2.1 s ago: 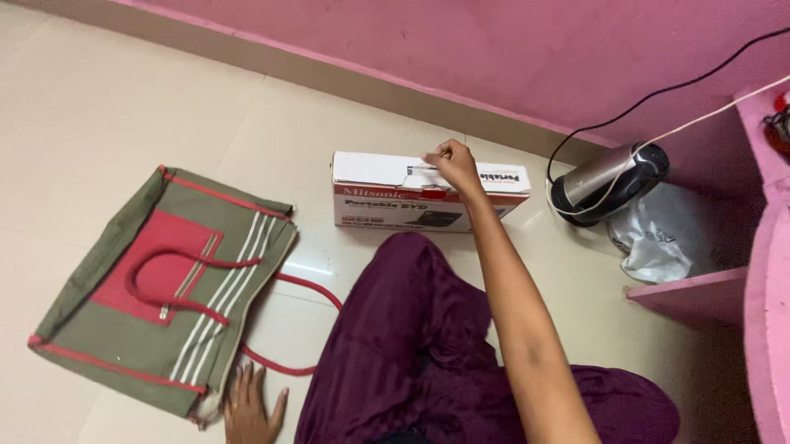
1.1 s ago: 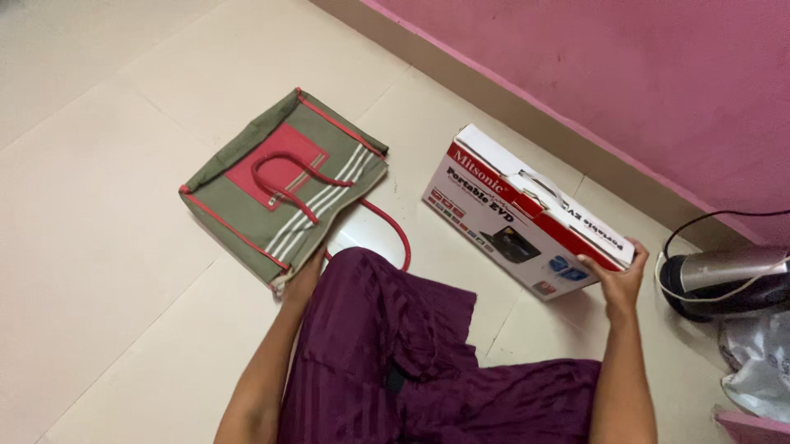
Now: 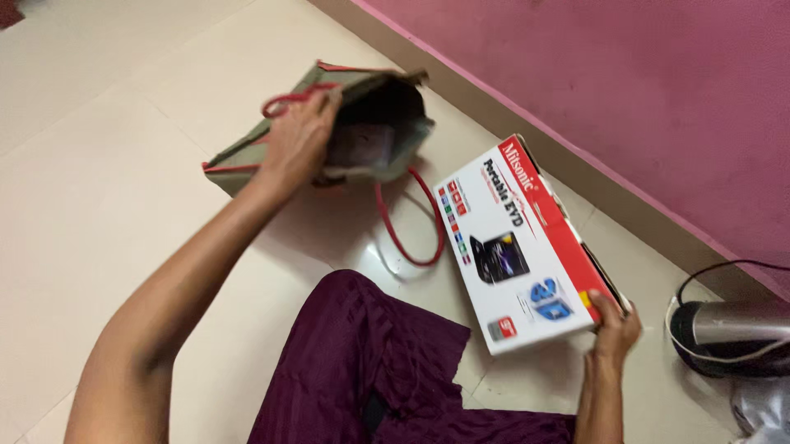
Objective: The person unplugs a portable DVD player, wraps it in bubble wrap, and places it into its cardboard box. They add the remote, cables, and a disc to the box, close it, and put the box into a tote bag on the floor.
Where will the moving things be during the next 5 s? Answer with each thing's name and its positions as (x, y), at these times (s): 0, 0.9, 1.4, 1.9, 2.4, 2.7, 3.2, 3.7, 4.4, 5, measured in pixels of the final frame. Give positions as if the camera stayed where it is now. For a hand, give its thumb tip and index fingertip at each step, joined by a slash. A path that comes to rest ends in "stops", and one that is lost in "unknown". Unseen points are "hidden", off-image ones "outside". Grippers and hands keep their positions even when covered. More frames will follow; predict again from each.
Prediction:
olive tote bag with red handles: (323, 130) (359, 205) (364, 207) (366, 206) (405, 203) (444, 209) (453, 237) (432, 235) (424, 222) (426, 218)
red and white DVD player box: (525, 247) (449, 351) (408, 319) (410, 317) (431, 301) (442, 315) (476, 354) (471, 344) (448, 323) (446, 319)
left hand: (316, 127)/(333, 91) (357, 249)/(381, 211) (331, 294)/(352, 277) (332, 281)/(334, 275) (359, 282)/(371, 267) (379, 272)/(388, 263) (392, 308)/(404, 300) (377, 324)/(392, 307) (349, 293)/(351, 279) (372, 303)/(365, 306)
right hand: (596, 292)/(608, 288) (565, 439)/(545, 414) (469, 372)/(450, 368) (452, 308)/(435, 313) (484, 296)/(462, 289) (505, 324)/(482, 310) (535, 383)/(511, 364) (526, 361)/(504, 342) (487, 337)/(477, 328) (483, 332)/(474, 323)

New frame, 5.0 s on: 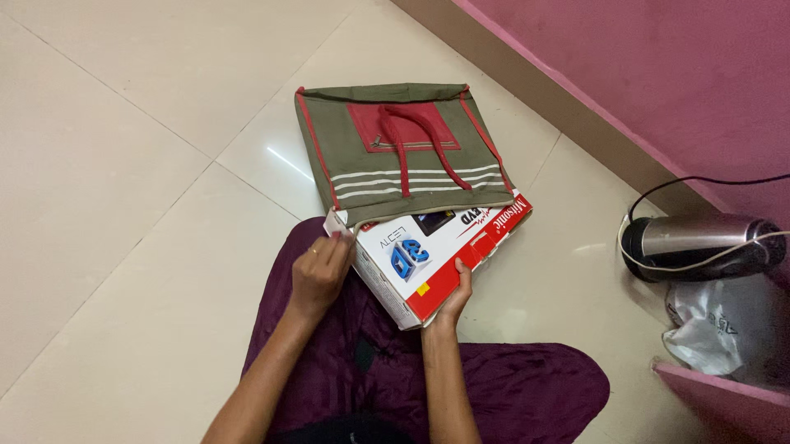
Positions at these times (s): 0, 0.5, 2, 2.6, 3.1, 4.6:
olive tote bag with red handles: (402, 150) (405, 153) (421, 156) (495, 201) (454, 228) (461, 194)
red and white DVD player box: (422, 253) (433, 251) (482, 241) (558, 216) (442, 202) (425, 210)
left hand: (349, 245)/(342, 250) (343, 215)/(333, 192) (452, 246)/(427, 202) (520, 218)/(517, 206) (428, 193)/(412, 172) (523, 372)/(530, 356)
right hand: (460, 263)/(449, 254) (461, 262)/(451, 252) (455, 260)/(451, 250) (543, 270)/(602, 246) (439, 268)/(474, 226) (519, 357)/(514, 353)

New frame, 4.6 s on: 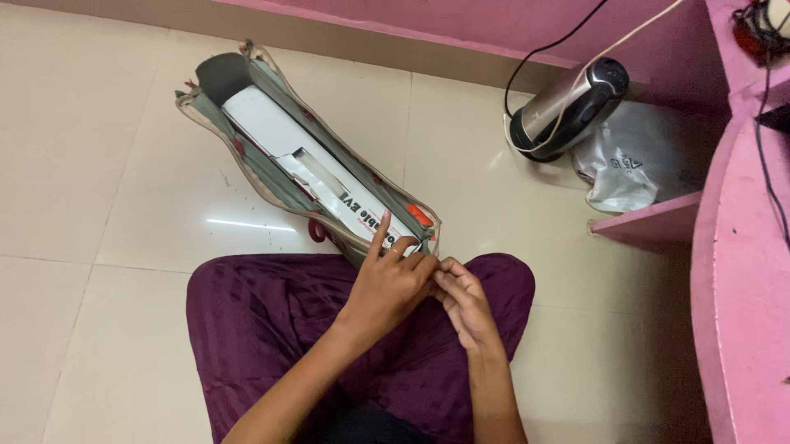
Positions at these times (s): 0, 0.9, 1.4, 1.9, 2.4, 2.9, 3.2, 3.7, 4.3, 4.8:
olive tote bag with red handles: (302, 158) (482, 322) (234, 148) (143, 112) (182, 117) (141, 115) (162, 120) (176, 114) (225, 131) (215, 127)
red and white DVD player box: (318, 173) (318, 173) (318, 173) (318, 173) (318, 173) (280, 150) (289, 143) (302, 143) (315, 155) (307, 153)
small remote control: hidden outside (462, 276) (371, 179) (323, 169) (318, 175) (316, 163) (330, 142) (313, 135) (317, 150)
left hand: (432, 281)/(429, 264) (400, 289)/(394, 281) (350, 265)/(331, 220) (290, 231)/(285, 231) (293, 202)/(274, 176) (276, 216)/(269, 181) (285, 222)/(281, 208) (318, 211)/(279, 176) (331, 212)/(302, 179) (333, 207)/(312, 166)
right hand: (441, 271)/(436, 271) outside (442, 296)/(481, 269) (374, 203)/(370, 192) (329, 156)/(340, 138) (299, 201)/(324, 153) (322, 199)/(317, 145) (340, 174)/(321, 132) (327, 155)/(311, 121) (317, 169)/(321, 139)

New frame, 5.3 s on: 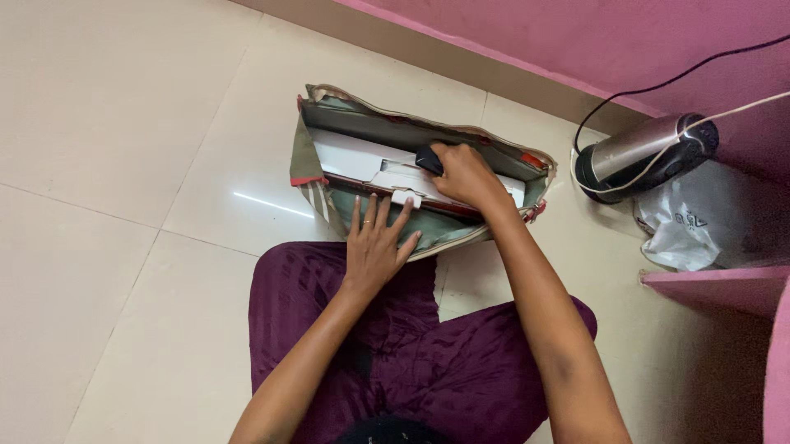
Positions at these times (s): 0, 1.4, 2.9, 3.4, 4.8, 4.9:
red and white DVD player box: (413, 175) (417, 173) (405, 188) (402, 200) (411, 162) (411, 162)
small remote control: (430, 160) (431, 127) (507, 194) hidden (464, 287) (461, 295)
small white accessory box with cables: hidden hidden (484, 209) (467, 209) (363, 210) (366, 215)
left hand: (417, 233)/(408, 198) (367, 195)/(373, 136) (351, 210)/(367, 192) (362, 219)/(372, 204) (335, 248)/(349, 205) (338, 248)/(341, 201)
right hand: (431, 175)/(436, 160) (426, 144)/(423, 134) (496, 198)/(508, 204) (478, 219)/(462, 216) (437, 297)/(436, 284) (425, 299)/(440, 271)

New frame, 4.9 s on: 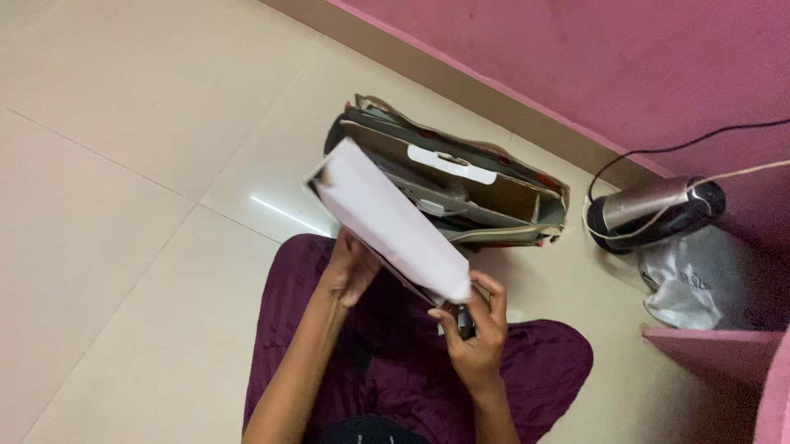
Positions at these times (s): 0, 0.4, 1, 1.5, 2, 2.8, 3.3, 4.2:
small remote control: (464, 321) (522, 288) (428, 260) (425, 262) (381, 238) (391, 233) (410, 241) (445, 255)
small white accessory box with cables: (393, 224) (399, 260) (399, 259) (398, 255) (416, 247) (412, 254) (414, 259) (415, 263)
left hand: (363, 248)/(370, 210) (379, 292)/(392, 249) (376, 289)/(393, 259) (378, 287)/(394, 254) (395, 290)/(409, 258) (396, 276)/(402, 251) (410, 281)/(411, 252) (393, 296)/(395, 264)
right hand: (434, 310)/(452, 285) (536, 261)/(499, 232) (428, 268)/(438, 244) (433, 272)/(442, 241) (395, 273)/(391, 257) (499, 281)/(476, 233) (441, 271)/(438, 234) (438, 276)/(469, 249)

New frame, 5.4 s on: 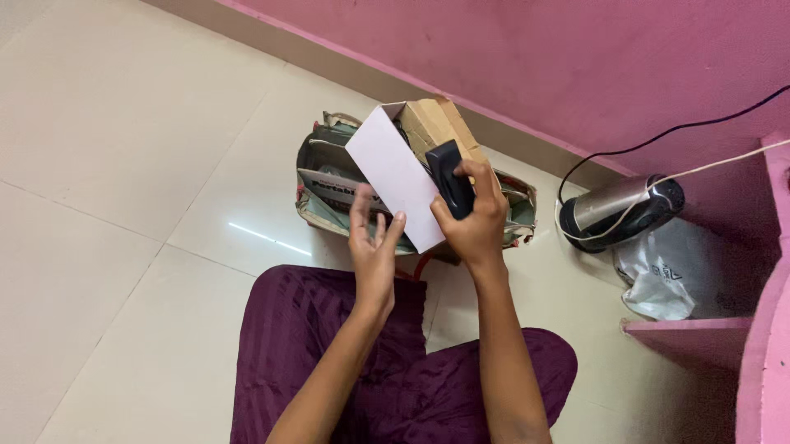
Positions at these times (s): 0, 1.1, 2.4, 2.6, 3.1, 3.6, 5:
small remote control: (451, 179) (394, 277) (394, 291) stops
small white accessory box with cables: (413, 170) (402, 183) stops
black battery cover: hidden hidden (429, 308) (429, 309) (433, 310) (429, 310) (445, 308)
left hand: (401, 214)/(370, 186) (361, 249)/(405, 245) (363, 252)/(412, 269) (366, 250)/(413, 269) (367, 248)/(413, 264) (369, 250)/(416, 271) (375, 243)/(419, 259)
right hand: (439, 193)/(460, 167) (381, 301)/(413, 271) (393, 302)/(401, 295) (395, 300)/(400, 289) (407, 300)/(402, 287) (402, 305)/(405, 298) (411, 295)/(406, 278)

